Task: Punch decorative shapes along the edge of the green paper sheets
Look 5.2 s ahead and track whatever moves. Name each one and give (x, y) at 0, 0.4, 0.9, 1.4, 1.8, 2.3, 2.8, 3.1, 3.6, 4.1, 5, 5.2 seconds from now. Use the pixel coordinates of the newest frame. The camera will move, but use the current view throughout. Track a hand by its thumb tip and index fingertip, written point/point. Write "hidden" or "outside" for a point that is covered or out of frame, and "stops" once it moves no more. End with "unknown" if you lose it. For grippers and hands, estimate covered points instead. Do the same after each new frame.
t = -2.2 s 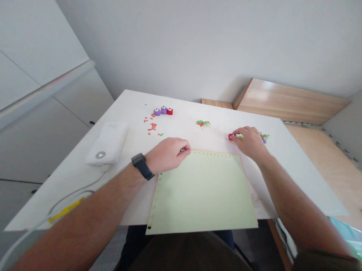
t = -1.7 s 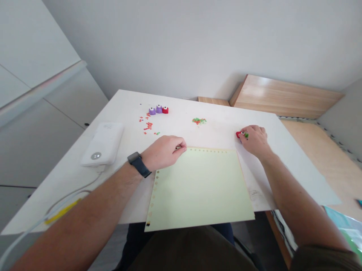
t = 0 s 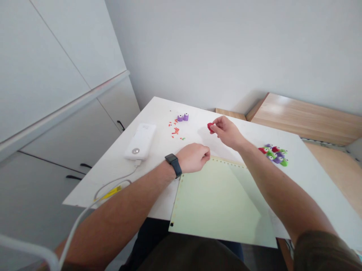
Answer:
red craft punch: (211, 127) (249, 150) (254, 151) (254, 153) (253, 154) (253, 154) (253, 155) (253, 155) (253, 154) stops
light green paper sheet: (218, 197) (218, 194) (218, 188) (218, 185) stops
left hand: (209, 157)/(207, 160) (209, 155)/(207, 158) (207, 150)/(204, 153) stops
right hand: (210, 125)/(213, 125) (248, 153)/(244, 148) (255, 153)/(250, 148) (255, 156)/(249, 149) (255, 157)/(248, 151) (255, 157)/(247, 150) (254, 157)/(247, 151) (255, 157)/(247, 151) (255, 157)/(247, 151) stops

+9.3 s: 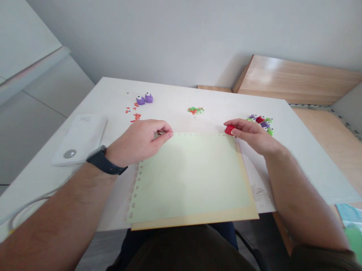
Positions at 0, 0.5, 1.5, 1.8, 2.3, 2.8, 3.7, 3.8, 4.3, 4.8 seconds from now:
red craft punch: (230, 129) (229, 134) (227, 139) (228, 137) stops
right hand: (232, 131)/(226, 125) (231, 138)/(224, 131) (227, 147)/(222, 136) (228, 144)/(224, 137) (229, 145)/(224, 137) (229, 146)/(224, 139) (229, 146)/(227, 142) stops

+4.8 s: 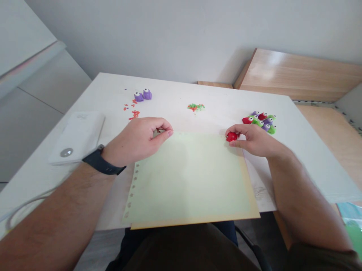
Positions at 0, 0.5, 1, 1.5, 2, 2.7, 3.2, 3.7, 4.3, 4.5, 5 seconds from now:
red craft punch: (231, 136) (231, 137) (232, 131) (232, 121) (223, 114) (212, 116) (208, 108) (207, 106) (241, 125) (241, 126) (244, 122)
light green paper sheet: (187, 174) (187, 174) (189, 175) (190, 176) (191, 178) (191, 182) (189, 183) (189, 184) (190, 185) stops
left hand: (171, 133)/(170, 134) (171, 134)/(170, 135) (172, 135)/(171, 136) (172, 135)/(171, 137) (172, 135)/(173, 138) (173, 137)/(173, 141) (174, 139)/(174, 143) stops
right hand: (231, 144)/(228, 140) (230, 143)/(228, 140) (231, 137)/(227, 130) (230, 125)/(228, 118) (224, 116)/(223, 113) (212, 118)/(212, 117) (208, 106)/(210, 108) (205, 108)/(207, 107) (241, 126)/(238, 124) (244, 124)/(240, 122) (179, 108)/(178, 101)

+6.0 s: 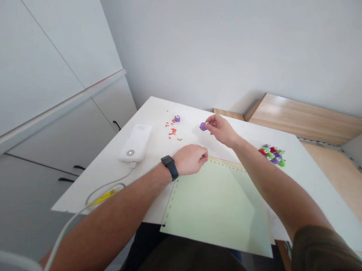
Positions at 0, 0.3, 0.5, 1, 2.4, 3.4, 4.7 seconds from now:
purple craft punch: (204, 126) (234, 146) (248, 152) (253, 150) (254, 153) (252, 155) (249, 159)
light green paper sheet: (215, 202) (215, 200) (216, 197) (215, 193) (215, 192) stops
left hand: (207, 158)/(205, 162) (207, 158)/(205, 161) (206, 157)/(205, 160) (205, 154)/(203, 156) (204, 152)/(201, 153) stops
right hand: (205, 124)/(206, 123) (237, 148)/(236, 143) (250, 153)/(248, 147) (255, 151)/(251, 145) (255, 155)/(250, 148) (252, 157)/(246, 150) (248, 165)/(245, 158)

